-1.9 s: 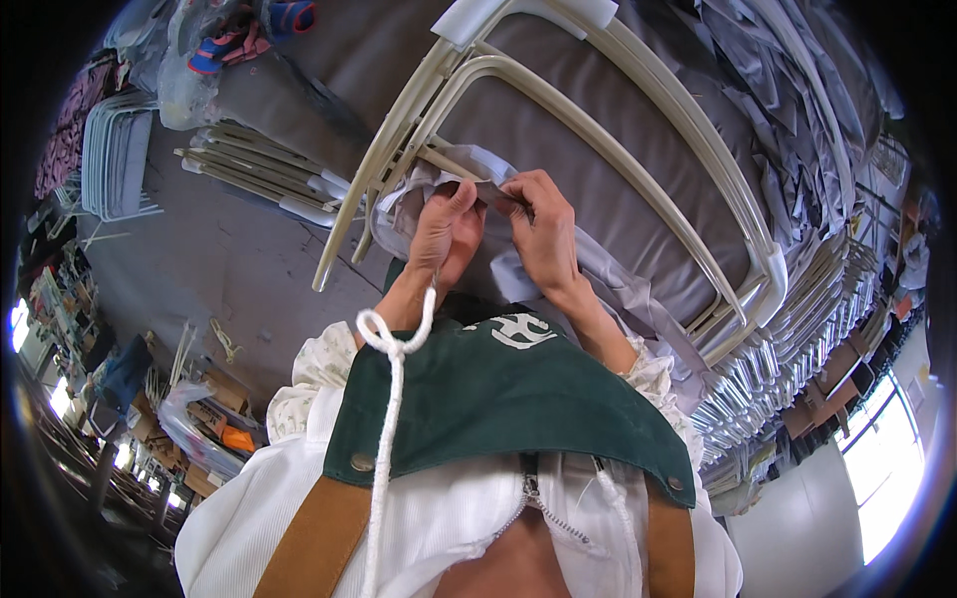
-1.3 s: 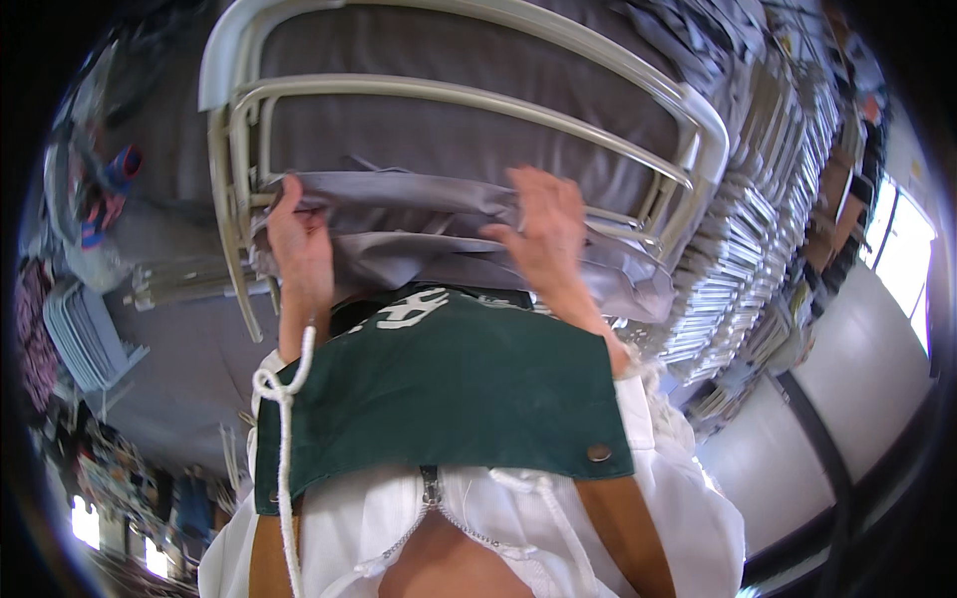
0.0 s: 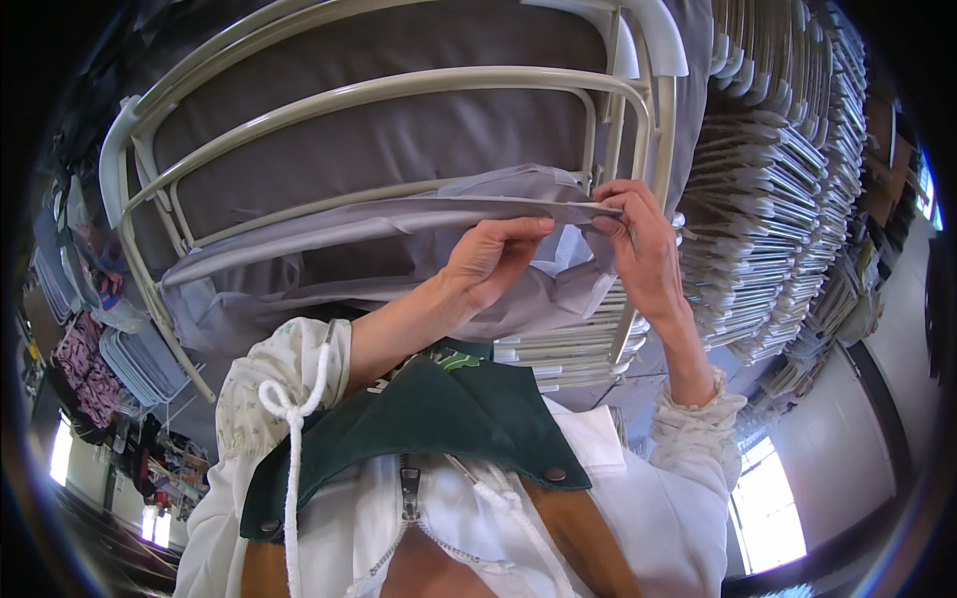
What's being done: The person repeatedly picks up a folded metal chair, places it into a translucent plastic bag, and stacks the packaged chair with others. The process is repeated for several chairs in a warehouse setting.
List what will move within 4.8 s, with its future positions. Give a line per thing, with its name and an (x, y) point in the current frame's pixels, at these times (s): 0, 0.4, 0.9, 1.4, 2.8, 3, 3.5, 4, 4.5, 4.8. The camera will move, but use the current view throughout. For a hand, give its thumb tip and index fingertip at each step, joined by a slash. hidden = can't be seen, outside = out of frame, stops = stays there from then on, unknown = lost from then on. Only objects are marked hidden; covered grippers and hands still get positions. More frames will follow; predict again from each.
beige folding metal frame with white corners: (396, 112) (419, 115) (359, 127) (334, 120) (308, 103) (324, 90) (294, 144) (294, 148) (284, 149) (305, 142)
gray fabric cover with pockets: (396, 262) (406, 248) (362, 253) (347, 267) (318, 223) (345, 202) (327, 221) (353, 205) (301, 240) (334, 224)
left hand: (545, 223)/(540, 206) (562, 213)/(566, 208) (538, 218)/(545, 211) (221, 254)/(213, 232) (169, 201)/(167, 198) (190, 173)/(186, 170) (181, 240)/(171, 247) (256, 149)/(248, 141) (230, 193)/(231, 175) (299, 194)/(309, 157)
right hand: (601, 221)/(606, 209) (592, 215)/(603, 209) (580, 218)/(570, 192) (583, 196)/(566, 183) (530, 222)/(518, 226) (495, 162)/(492, 159) (325, 156)/(337, 144) (349, 99)/(364, 98) (398, 155)/(364, 153) (406, 169)/(374, 147)

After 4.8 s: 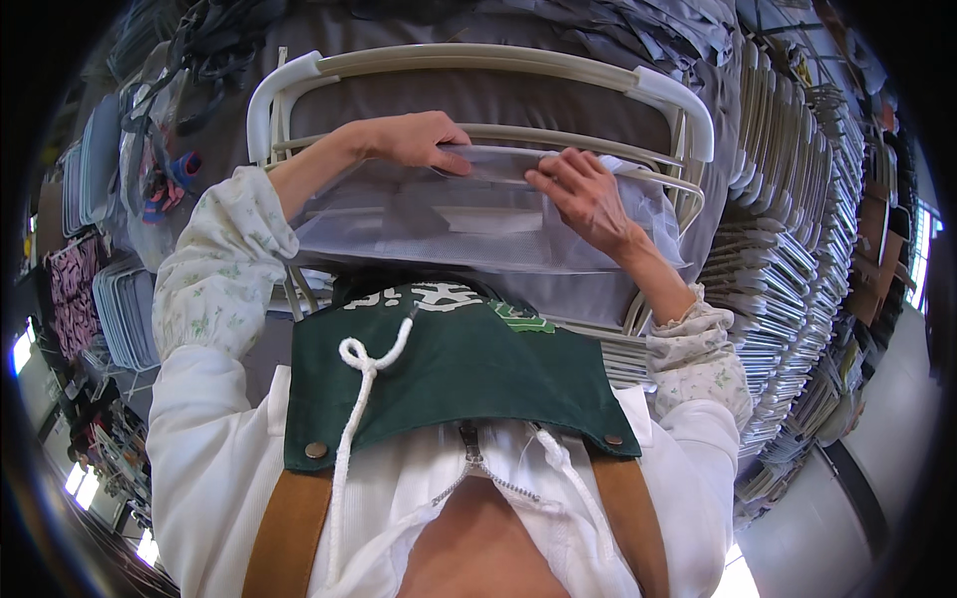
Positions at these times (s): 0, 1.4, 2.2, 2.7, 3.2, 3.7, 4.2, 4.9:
beige folding metal frame with white corners: (486, 142) (456, 133) (469, 143) (485, 139) (518, 139) (549, 139) (561, 145) (600, 164)
gray fabric cover with pockets: (478, 212) (453, 216) (450, 193) (474, 216) (513, 214) (550, 218) (545, 201) (587, 234)
left hand: (463, 177)/(468, 158) (396, 157)/(399, 148) (373, 109)/(390, 104) (454, 167)/(466, 155) (449, 162)/(468, 149) (588, 192)/(582, 177) (645, 256)/(658, 240) (685, 226)/(662, 224)
right hand: (551, 191)/(540, 166) (484, 138)/(478, 128) (510, 125)/(502, 116) (535, 179)/(517, 159) (644, 189)/(640, 176) (679, 189)/(651, 173) (664, 193)/(659, 189) (678, 257)/(685, 242)

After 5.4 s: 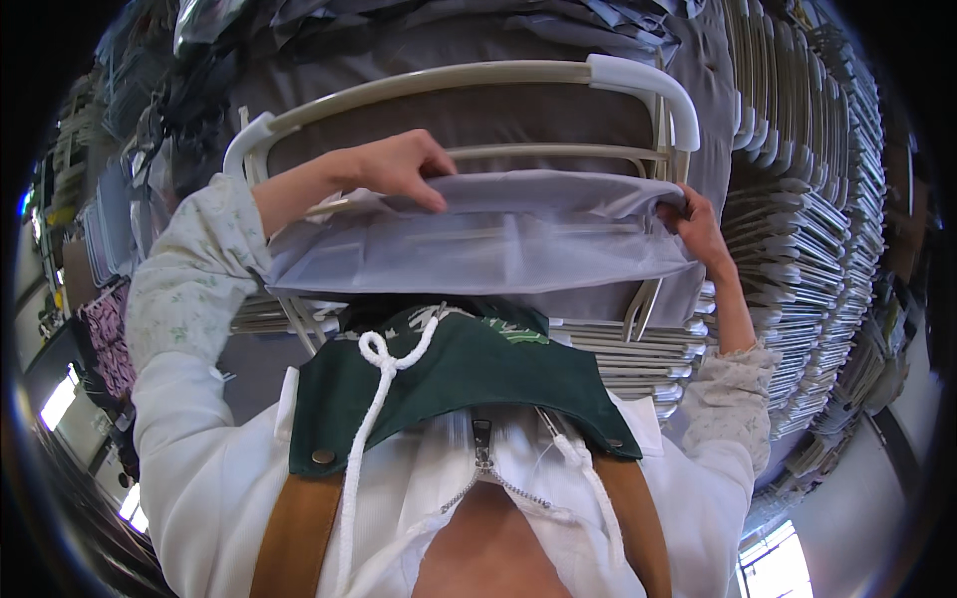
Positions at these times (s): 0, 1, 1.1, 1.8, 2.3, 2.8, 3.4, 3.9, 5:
beige folding metal frame with white corners: (471, 154) (369, 183) (355, 188) (317, 192) (300, 200) (276, 209) (246, 258) (212, 290) (306, 240)
gray fabric cover with pockets: (486, 236) (94, 430) (101, 406) (144, 319) (85, 344) (110, 317) (118, 374) (132, 388) (265, 337)
left hand: (440, 209)/(446, 195) (336, 208)/(347, 194) (298, 194)/(317, 190) (271, 200)/(277, 197) (266, 271)/(260, 270) (270, 267)/(266, 261) (300, 317)/(289, 308) (272, 275)/(263, 263) (271, 228)/(270, 224)
right hand: (658, 213)/(654, 195) (428, 222)/(437, 203) (375, 229)/(392, 206) (322, 244)/(324, 229) (327, 181)/(345, 188) (307, 210)/(341, 220) (270, 267)/(283, 248) (292, 288)/(268, 287) (458, 189)/(463, 183)

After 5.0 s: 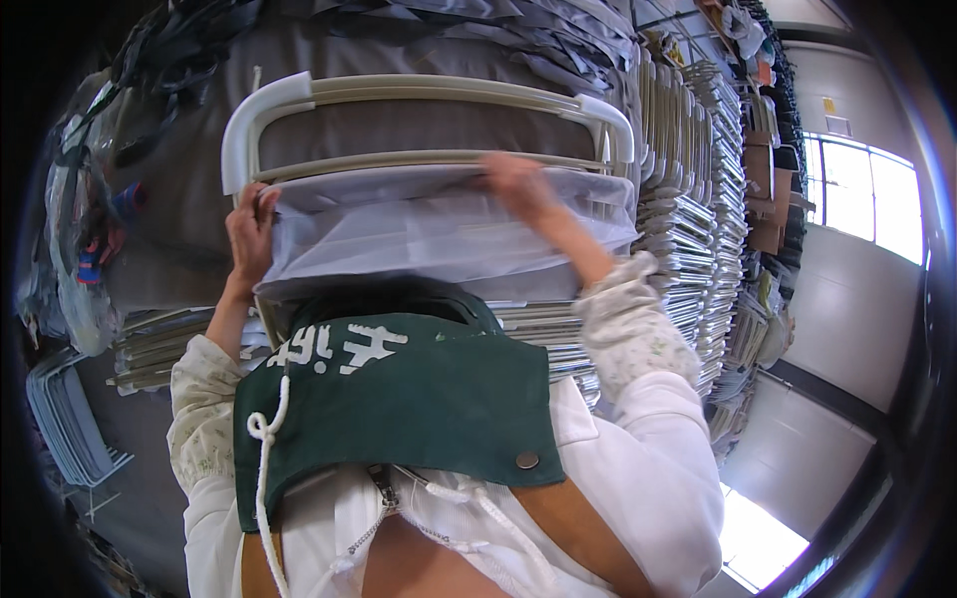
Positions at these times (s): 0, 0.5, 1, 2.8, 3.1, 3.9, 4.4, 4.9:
beige folding metal frame with white corners: (434, 161) (442, 159) (398, 214) (212, 374) (211, 370) (202, 389) stops
gray fabric cover with pockets: (441, 227) (445, 216) (431, 244) (225, 386) (209, 378) (211, 391) (211, 391) hidden
beige folding metal frame with white corners: hidden hidden hidden (500, 461) (500, 454) (547, 540) (539, 506) (456, 197)
left hand: (274, 191)/(269, 189) (478, 205)/(457, 126) (443, 204)/(438, 205) (192, 359)/(192, 355) (205, 356)/(195, 357) (483, 470)/(483, 455) (497, 451)/(506, 464) (383, 252)/(388, 252)
right hand: (480, 177)/(489, 171) (549, 117)/(552, 73) (563, 141)/(534, 119) (479, 478)/(476, 481) (518, 448)/(510, 441) (554, 566)/(552, 564) (587, 595)/(618, 559) (547, 142)/(528, 121)

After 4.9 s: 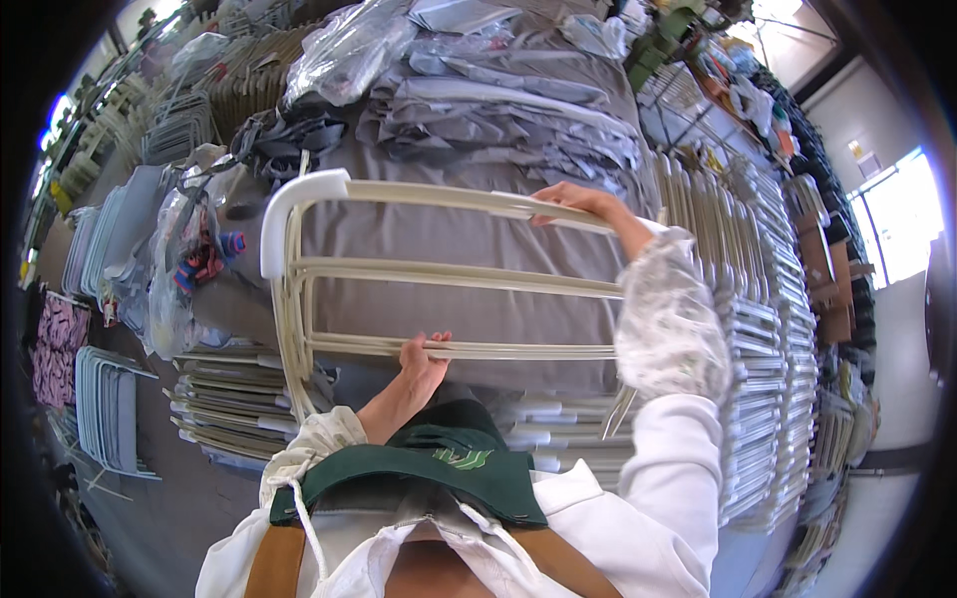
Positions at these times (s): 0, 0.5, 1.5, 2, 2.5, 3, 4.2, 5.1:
beige folding metal frame with white corners: (464, 280) (449, 237) (449, 237) (449, 237) (449, 237) (449, 237) (444, 215) (392, 249)
gray fabric cover with pockets: (501, 102) (480, 102) (519, 14) (510, 225) (433, 332) (454, 330) (439, 190) (377, 266)
left hand: (412, 338)/(417, 339) (415, 325)/(427, 344) (476, 72)/(461, 46) (360, 244)/(364, 249) (302, 313)/(307, 321) (328, 306)/(322, 303) (467, 281)/(460, 282) (341, 334)/(327, 321)
right hand: (531, 223)/(517, 212) (511, 92)/(507, 84) outside (570, 316)/(563, 287) (534, 378)/(533, 328) (545, 289)/(549, 283) (468, 280)/(477, 279) (365, 331)/(342, 314)

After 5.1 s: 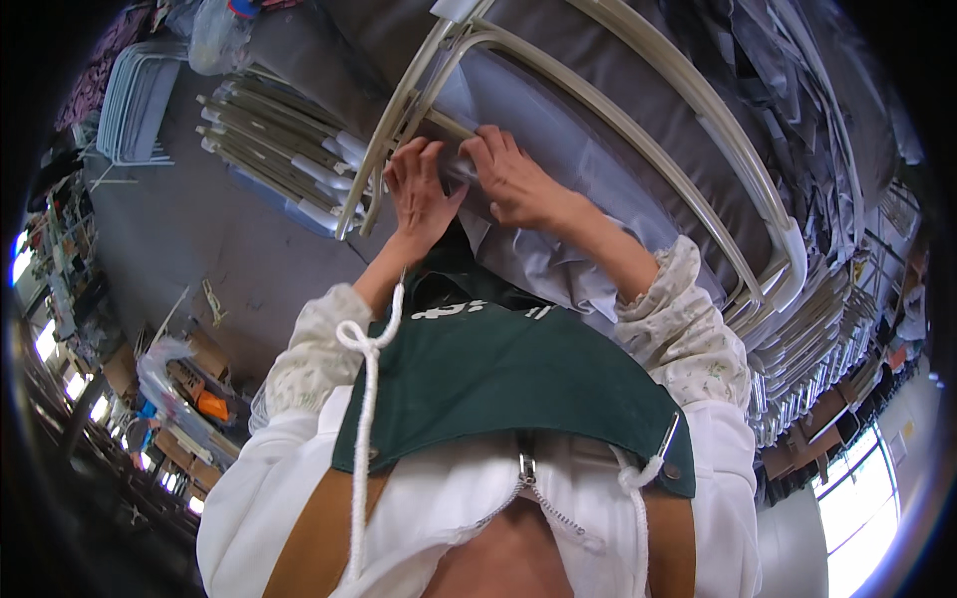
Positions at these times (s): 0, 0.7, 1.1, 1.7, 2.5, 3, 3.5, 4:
beige folding metal frame with white corners: (598, 149) (576, 119) (574, 110) (625, 143) (665, 188) (686, 205) (719, 236) (696, 205)
gray fabric cover with pockets: (568, 202) (550, 196) (568, 170) (576, 181) (587, 230) (610, 241) (646, 259) (625, 239)
left hand: (455, 174)/(446, 152) (466, 163)/(467, 159) (454, 136)/(476, 126) (443, 100)/(452, 105) (412, 102)/(397, 78) (696, 328)/(694, 325) (698, 310)/(693, 305) (531, 193)/(556, 162)
right hand: (486, 188)/(471, 152) (481, 124)/(499, 124) (506, 153)/(496, 137) (499, 171)/(519, 151) (700, 310)/(704, 311) (704, 320)/(707, 323) (705, 340)/(714, 339) (687, 327)/(693, 310)

